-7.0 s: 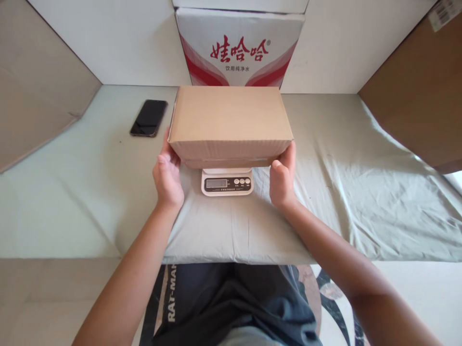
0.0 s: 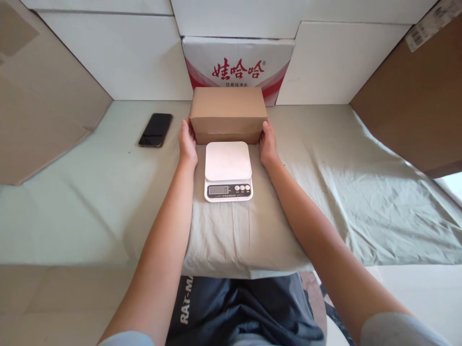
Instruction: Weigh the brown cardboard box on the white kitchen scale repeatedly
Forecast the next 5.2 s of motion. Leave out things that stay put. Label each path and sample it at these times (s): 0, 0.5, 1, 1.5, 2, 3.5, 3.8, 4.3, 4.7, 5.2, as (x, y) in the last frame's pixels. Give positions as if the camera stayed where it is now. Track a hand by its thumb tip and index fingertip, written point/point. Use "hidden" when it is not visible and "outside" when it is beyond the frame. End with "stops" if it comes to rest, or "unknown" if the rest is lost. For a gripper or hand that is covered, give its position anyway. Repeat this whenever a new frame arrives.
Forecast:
brown cardboard box: (228, 115) (229, 115) (230, 115) (230, 115) (221, 93) (230, 134) stops
left hand: (180, 112)/(194, 111) (180, 114)/(194, 113) (179, 113)/(196, 114) (186, 119)/(200, 121) (161, 109)/(183, 106) (169, 160)/(189, 146) (171, 160)/(191, 149) (168, 161)/(188, 149) (170, 161)/(187, 147) (141, 149)/(160, 136)
right hand: (263, 122)/(256, 113) (261, 122)/(257, 114) (262, 121)/(256, 113) (259, 123)/(252, 112) (261, 110)/(253, 91) (266, 159)/(264, 136) (267, 159)/(267, 136) (268, 159)/(265, 139) (268, 158)/(265, 138) (303, 143)/(294, 132)

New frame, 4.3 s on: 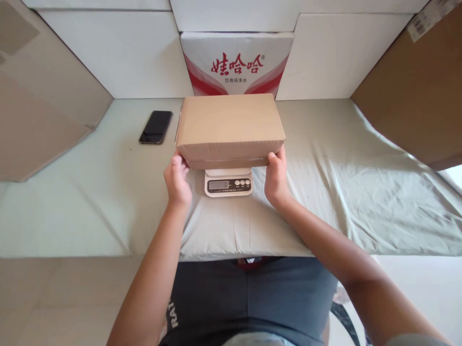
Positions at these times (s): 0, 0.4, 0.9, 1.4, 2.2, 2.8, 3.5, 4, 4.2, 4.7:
left hand: (168, 155)/(188, 144) (170, 155)/(187, 143) (142, 145)/(160, 132) (147, 137)/(175, 131) (146, 139)/(177, 132) (148, 137)/(179, 132) stops
right hand: (267, 152)/(265, 133) (267, 151)/(265, 132) (303, 137)/(294, 126) (296, 137)/(287, 132) (296, 136)/(285, 135) stops

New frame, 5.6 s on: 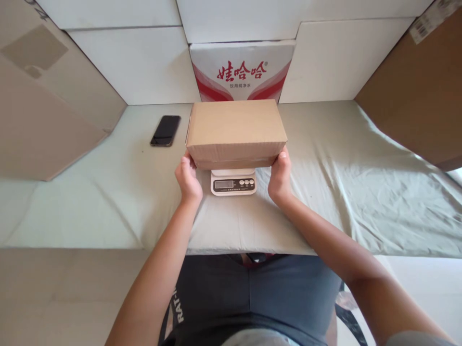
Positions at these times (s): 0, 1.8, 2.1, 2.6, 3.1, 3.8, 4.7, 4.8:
brown cardboard box: (236, 135) (232, 112) stops
left hand: (180, 154)/(194, 143) (188, 118)/(199, 118) (181, 121)/(194, 118) (184, 121)/(196, 117) (187, 120)/(197, 117) (186, 116)/(199, 115) unknown
right hand: (282, 148)/(265, 141) (267, 116)/(266, 110) stops

